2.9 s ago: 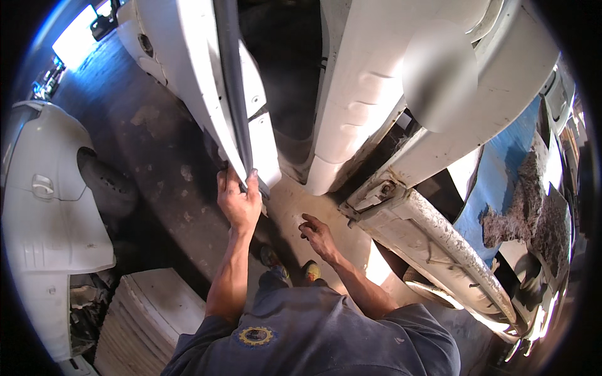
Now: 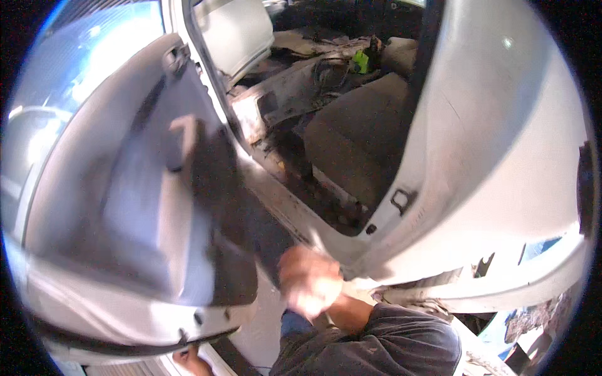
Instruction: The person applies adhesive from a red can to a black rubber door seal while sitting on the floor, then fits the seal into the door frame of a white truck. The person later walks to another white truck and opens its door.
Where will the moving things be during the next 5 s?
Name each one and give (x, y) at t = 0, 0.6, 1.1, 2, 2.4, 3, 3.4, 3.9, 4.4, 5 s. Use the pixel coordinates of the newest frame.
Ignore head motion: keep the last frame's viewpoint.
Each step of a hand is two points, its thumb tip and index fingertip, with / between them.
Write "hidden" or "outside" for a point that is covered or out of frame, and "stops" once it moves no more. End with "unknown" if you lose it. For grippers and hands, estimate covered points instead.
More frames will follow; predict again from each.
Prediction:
white truck cab door with black handle: (132, 193) (161, 266) (199, 287) (199, 287) (199, 287) (199, 287) (199, 287) (199, 287) hidden hidden
left hand: (190, 338)/(178, 332) (358, 298)/(353, 271) (196, 293)/(206, 291) (96, 308)/(96, 297) outside outside outside unknown
right hand: (285, 286)/(299, 287) outside (169, 287)/(167, 286) (97, 292)/(96, 302) outside outside outside unknown

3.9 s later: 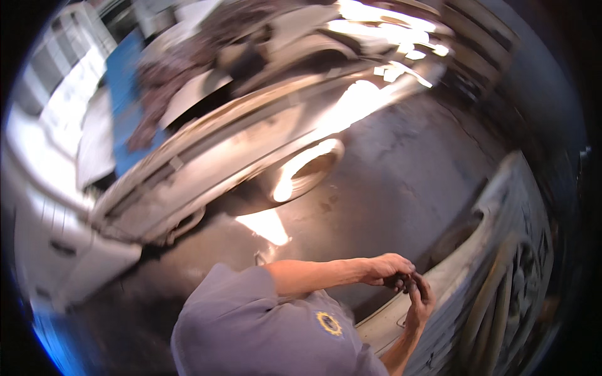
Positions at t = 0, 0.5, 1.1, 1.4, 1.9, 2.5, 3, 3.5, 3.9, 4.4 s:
left hand: (412, 271)/(411, 277) (462, 171)/(459, 175) (483, 113)/(482, 113) (483, 90)/(483, 91) (454, 59)/(453, 60) (433, 36)/(432, 36) (400, 27)/(399, 27) (362, 14)/(363, 15) (342, 4)/(342, 6) outside
right hand: (412, 285)/(413, 275) (477, 196)/(478, 197) (488, 110)/(484, 116) (487, 90)/(485, 92) (457, 56)/(456, 58) (433, 34)/(436, 37) (400, 23)/(402, 30) (365, 12)/(364, 15) (343, 1)/(346, 3) outside

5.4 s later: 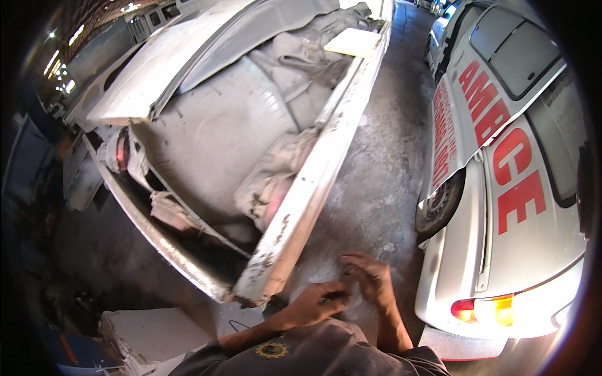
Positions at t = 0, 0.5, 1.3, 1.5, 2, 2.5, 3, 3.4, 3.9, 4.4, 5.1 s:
left hand: (345, 302)/(350, 294) (361, 230)/(360, 235) (336, 158)/(335, 160) (307, 176)/(306, 177) (291, 234)/(290, 234) (273, 316)/(274, 312) (209, 340)/(212, 337) (172, 324)/(176, 323) (116, 278)/(119, 277) (87, 240)/(89, 241) (81, 134)/(80, 129)
right hand: (352, 269)/(346, 263) (390, 205)/(388, 198) (414, 76)/(417, 65) (406, 88)/(410, 78) (426, 162)/(431, 151) (302, 342)/(298, 337) (165, 336)/(166, 334) (129, 260)/(131, 258) (90, 215)/(93, 212) (78, 183)/(81, 183) (86, 173)/(84, 170)

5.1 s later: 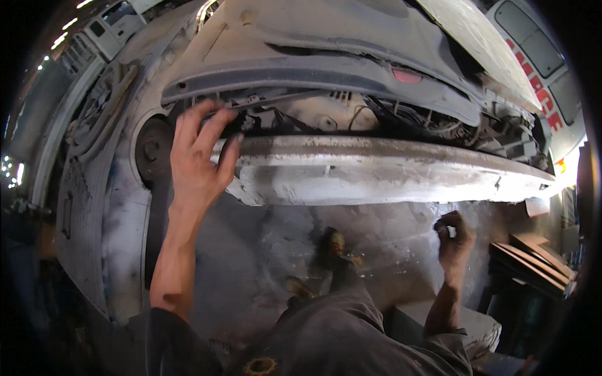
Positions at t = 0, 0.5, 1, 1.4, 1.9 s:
left hand: (230, 140)/(224, 116) (182, 128)/(166, 116) (264, 134)/(250, 119) (250, 114)/(233, 98) (247, 82)/(237, 76)
right hand: (439, 225)/(442, 220) (439, 150)/(432, 137) (463, 145)/(464, 142) (465, 197)/(468, 192) (440, 177)/(443, 170)

